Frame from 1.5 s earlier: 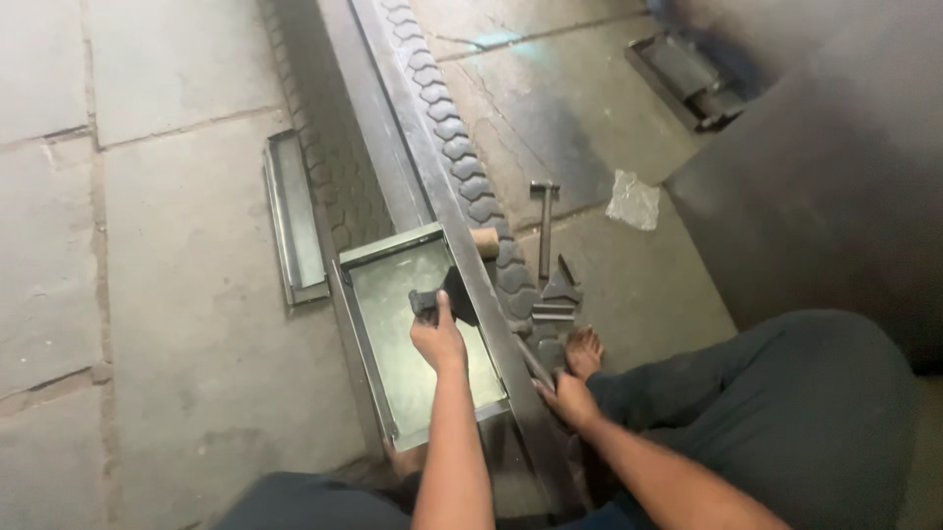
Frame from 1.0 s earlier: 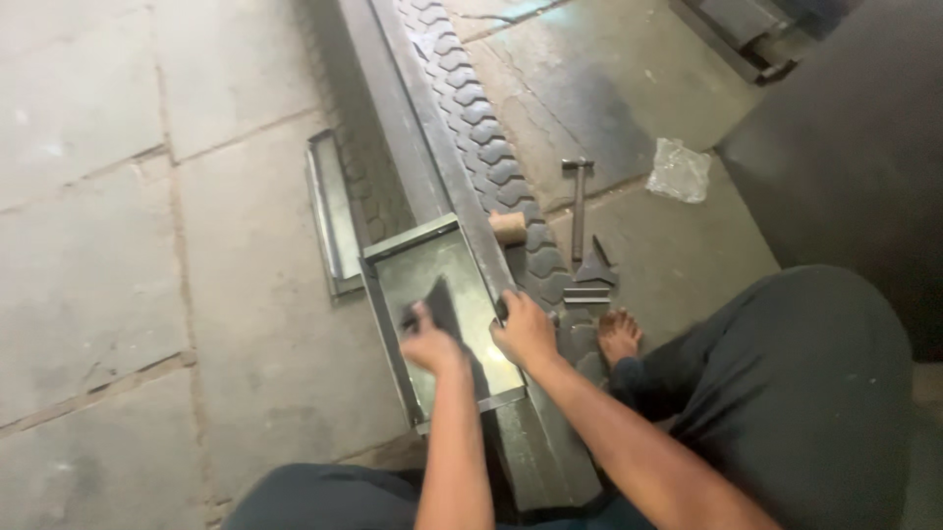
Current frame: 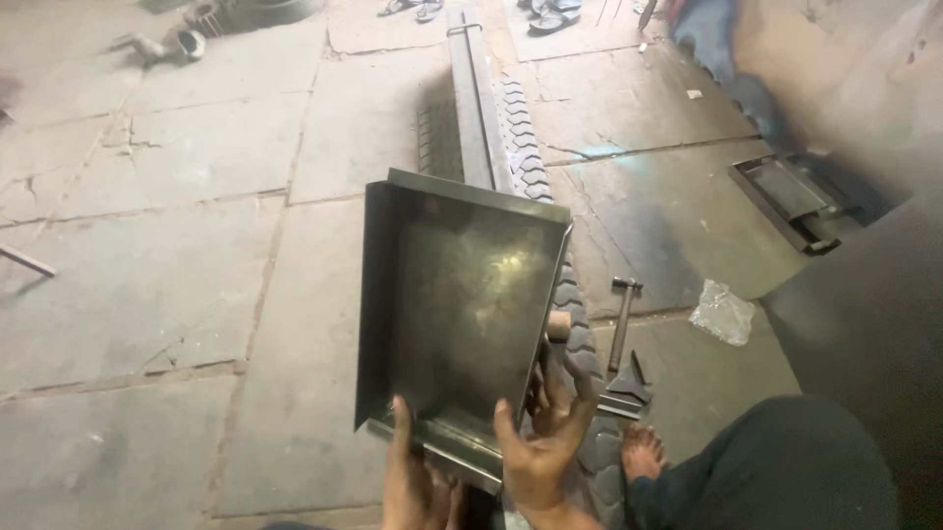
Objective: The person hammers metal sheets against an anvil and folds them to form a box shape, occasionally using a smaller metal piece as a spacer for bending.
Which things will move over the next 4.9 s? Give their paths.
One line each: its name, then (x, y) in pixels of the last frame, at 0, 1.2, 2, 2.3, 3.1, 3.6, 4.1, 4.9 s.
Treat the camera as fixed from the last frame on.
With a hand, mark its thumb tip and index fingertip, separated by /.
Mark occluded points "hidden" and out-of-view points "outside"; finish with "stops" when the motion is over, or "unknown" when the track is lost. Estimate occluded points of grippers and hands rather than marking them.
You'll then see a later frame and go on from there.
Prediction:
folded sheet metal tray: (464, 327) (416, 401) (426, 395) (434, 395) (432, 397) (424, 390) (428, 387) (448, 374)
large wooden-handled hammer: hidden hidden (589, 388) (590, 339) (587, 319) (585, 374) (597, 412) hidden
left hand: (396, 410)/(431, 414) (371, 390)/(336, 403) (383, 385)/(345, 389) (393, 379)/(355, 388) (392, 386)/(348, 394) (389, 383)/(348, 389) (386, 381)/(353, 383) (380, 347)/(370, 324)
right hand: (501, 405)/(572, 362) (498, 392)/(515, 363) (571, 383)/(590, 383) (543, 333)/(554, 320) (536, 317)/(545, 304) (528, 379)/(542, 374) (587, 407)/(601, 404) (541, 351)/(588, 345)

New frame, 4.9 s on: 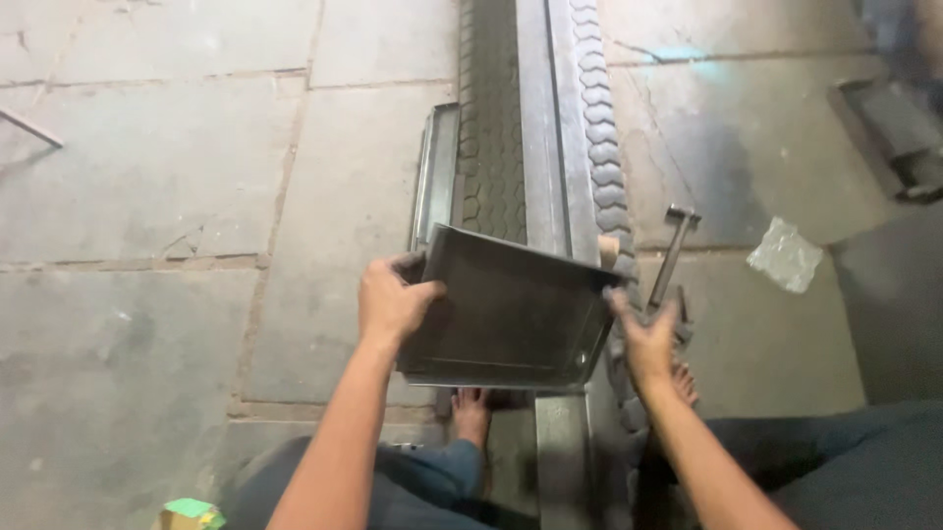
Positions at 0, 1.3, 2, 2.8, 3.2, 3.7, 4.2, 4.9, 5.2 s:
folded sheet metal tray: (508, 312) (469, 315) (473, 309) (470, 295) (471, 320) (479, 317) (479, 318) (482, 313) (486, 308)
large wooden-handled hammer: hidden (617, 404) (613, 426) (638, 327) (651, 311) (691, 267) (617, 254) (646, 275) (681, 344)
left hand: (438, 285)/(424, 257) (409, 323)/(375, 327) (427, 314)/(387, 302) (430, 310)/(395, 303) (436, 316)/(401, 308) (430, 317)/(383, 308) (435, 317)/(392, 308) stops
right hand: (614, 292)/(666, 285) (594, 396)/(608, 399) (608, 420)/(628, 422) (587, 336)/(605, 322) (587, 306)/(606, 299) (607, 263)/(629, 256) (552, 253)/(588, 249) (598, 260)/(609, 266) (672, 312)/(656, 329)

